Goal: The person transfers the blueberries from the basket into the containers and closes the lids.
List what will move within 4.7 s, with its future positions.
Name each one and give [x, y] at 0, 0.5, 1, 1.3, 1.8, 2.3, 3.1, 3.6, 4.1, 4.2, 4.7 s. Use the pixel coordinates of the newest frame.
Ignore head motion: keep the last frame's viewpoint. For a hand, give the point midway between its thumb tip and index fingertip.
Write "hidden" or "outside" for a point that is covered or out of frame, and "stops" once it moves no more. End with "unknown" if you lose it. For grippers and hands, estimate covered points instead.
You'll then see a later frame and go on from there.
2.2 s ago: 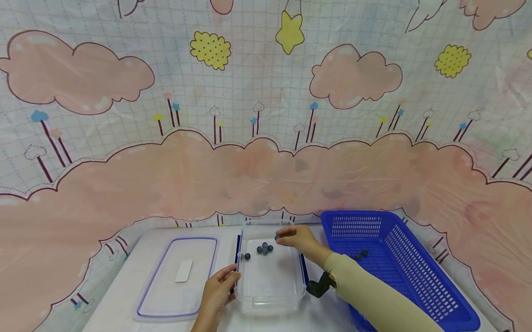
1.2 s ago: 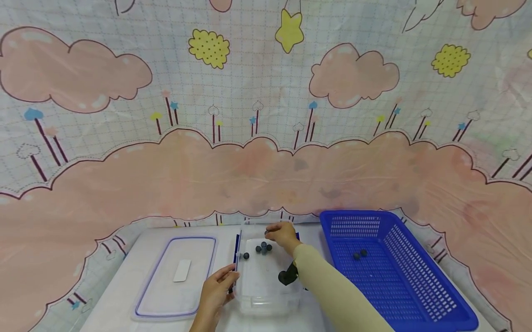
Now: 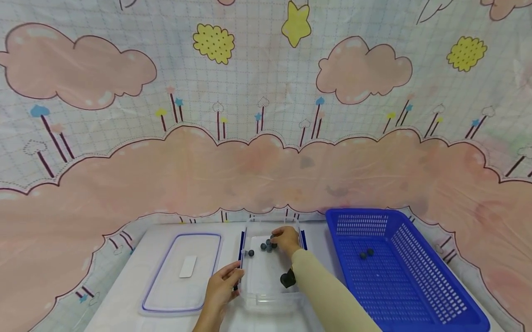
right hand: [267, 237] [266, 237] [266, 234] [271, 220] [335, 202] [370, 225] [364, 248] [362, 249] [362, 248] [363, 248] [363, 243]

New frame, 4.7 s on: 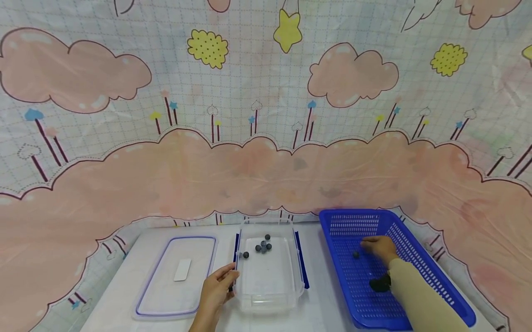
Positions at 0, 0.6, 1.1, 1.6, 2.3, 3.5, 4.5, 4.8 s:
blueberry: [362, 243] [352, 237] [346, 234] [342, 234] [325, 230] [291, 227] [268, 233] [264, 236]
right hand: [357, 243] [346, 237] [340, 235] [335, 234] [319, 231] [286, 228] [263, 233] [259, 237]

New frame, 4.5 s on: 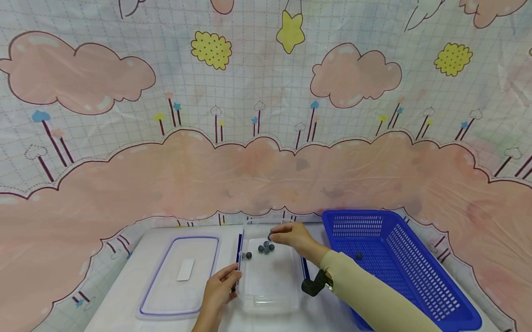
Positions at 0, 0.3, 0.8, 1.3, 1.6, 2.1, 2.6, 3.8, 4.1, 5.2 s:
blueberry: [271, 233] [266, 236] [267, 239] [267, 239] [267, 240] stops
right hand: [266, 234] [261, 237] [260, 239] [261, 241] [262, 242] [262, 242] [278, 216] [352, 240] [352, 249] [352, 249]

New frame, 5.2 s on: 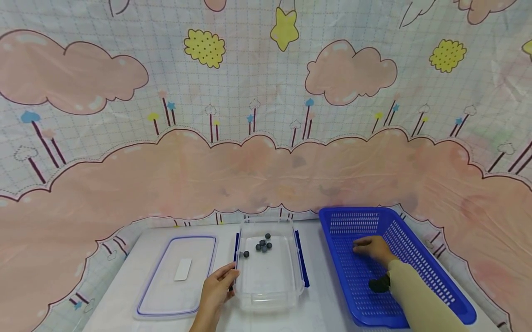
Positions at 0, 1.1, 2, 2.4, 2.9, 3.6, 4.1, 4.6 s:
blueberry: [356, 247] [346, 228] [328, 222] [317, 221] [297, 226] [272, 237] [262, 247] [263, 252]
right hand: [349, 246] [340, 229] [321, 222] [310, 221] [291, 226] [265, 240] [257, 251] [259, 256]

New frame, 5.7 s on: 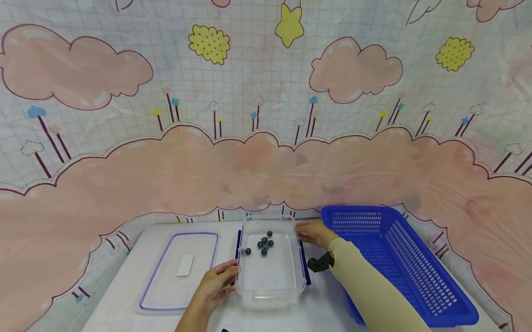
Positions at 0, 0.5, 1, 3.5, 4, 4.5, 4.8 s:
clear plastic lid with blue rim: [182, 271] [182, 271] [182, 271] [180, 271] [180, 252] [204, 245] [207, 244]
left hand: [234, 264] [222, 261] [134, 294] [134, 301] [128, 281] [167, 260] [227, 276]

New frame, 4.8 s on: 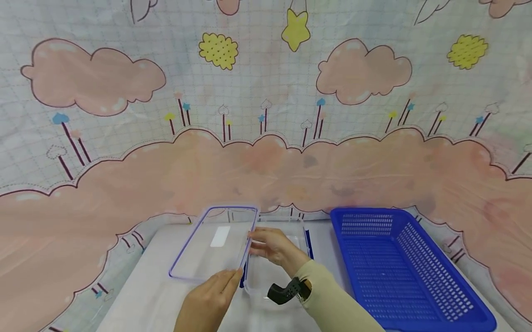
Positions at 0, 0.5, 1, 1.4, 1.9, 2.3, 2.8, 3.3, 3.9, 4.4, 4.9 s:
clear plastic lid with blue rim: [217, 243] [223, 236] [253, 236] [255, 213] [228, 245] [245, 245] [272, 245] [278, 249] stops
left hand: [235, 275] [228, 262] [263, 266] [234, 249] [187, 274] [204, 275] [235, 270] [242, 274] [242, 277] [243, 278] [239, 265]
right hand: [243, 233] [254, 220] [222, 224] [232, 220] [253, 224] [266, 224] [291, 225] [299, 231] [300, 235] stops

